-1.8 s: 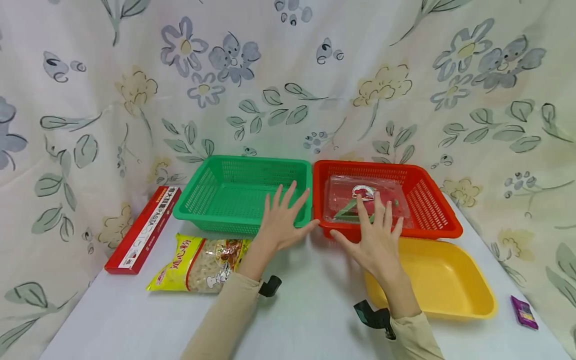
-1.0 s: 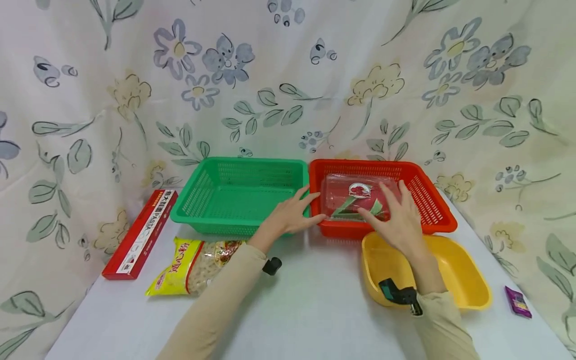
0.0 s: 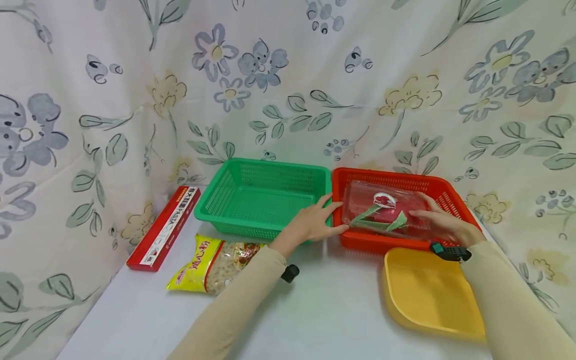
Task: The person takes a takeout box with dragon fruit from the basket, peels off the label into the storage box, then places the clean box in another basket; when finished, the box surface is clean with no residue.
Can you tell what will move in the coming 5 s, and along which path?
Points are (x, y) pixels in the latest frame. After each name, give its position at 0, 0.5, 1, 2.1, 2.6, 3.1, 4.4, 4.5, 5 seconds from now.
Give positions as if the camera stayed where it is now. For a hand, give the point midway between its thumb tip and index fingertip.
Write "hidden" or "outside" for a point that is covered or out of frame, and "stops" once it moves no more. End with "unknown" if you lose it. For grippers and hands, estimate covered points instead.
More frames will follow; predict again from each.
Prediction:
clear takeout box with dragon fruit: (386, 209) (386, 206) (386, 208) (400, 208) (421, 199) (427, 242) (341, 300) stops
red and white fruit label sticker: (384, 200) (384, 197) (381, 196) (397, 194) (416, 181) (422, 226) (328, 287) (327, 287) (334, 290)
right hand: (415, 201) (417, 199) (420, 196) (437, 199) (467, 191) (488, 237) (379, 289) (377, 288) (384, 287)

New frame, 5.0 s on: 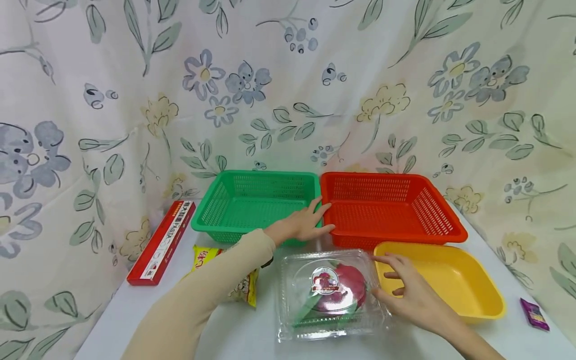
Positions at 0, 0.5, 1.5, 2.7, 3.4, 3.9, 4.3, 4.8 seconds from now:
left hand: (332, 215) (333, 215) (302, 253) (304, 278) stops
right hand: (370, 275) (345, 278) (343, 284) (328, 272) (323, 274) (328, 267) stops

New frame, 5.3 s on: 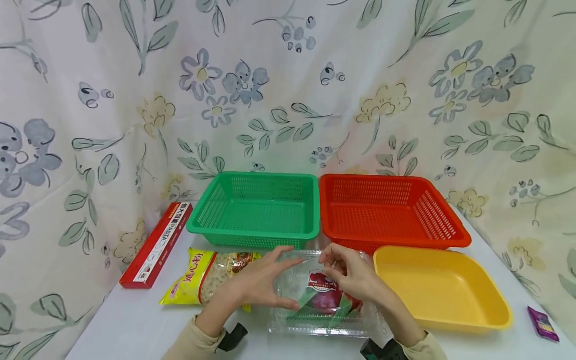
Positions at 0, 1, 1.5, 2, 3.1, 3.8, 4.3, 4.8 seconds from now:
red and white fruit label sticker: (322, 281) (358, 259) (400, 258) (428, 277) (415, 286) stops
right hand: (322, 272) (366, 249) (409, 249) (433, 267) (426, 271) (405, 243) (381, 248) (359, 263)

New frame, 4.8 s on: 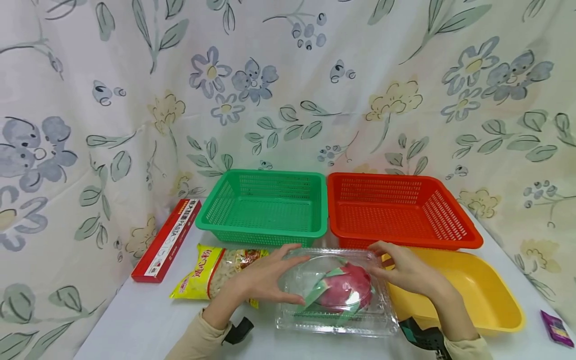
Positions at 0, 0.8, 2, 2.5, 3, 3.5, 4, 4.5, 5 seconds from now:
clear takeout box with dragon fruit: (336, 291) (336, 291) (326, 300) (321, 300) (317, 298) (316, 298) (321, 294) (325, 228) (285, 194)
left hand: (308, 280) (236, 216) (226, 219) stops
right hand: (367, 263) (365, 266) (348, 267) (348, 267) (345, 268) (339, 251) (342, 245) (359, 193) (327, 165)

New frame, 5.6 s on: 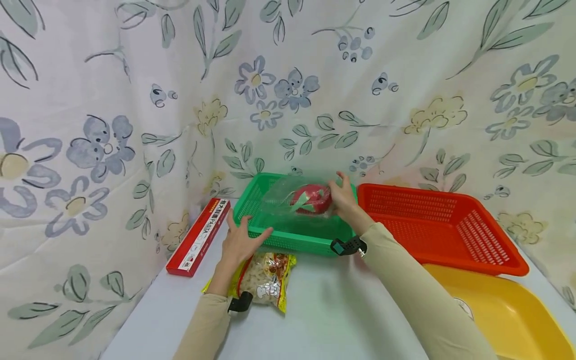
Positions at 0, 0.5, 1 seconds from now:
clear takeout box with dragon fruit: (299, 201) (292, 209) (292, 211)
right hand: (335, 176) (319, 182) (329, 179)

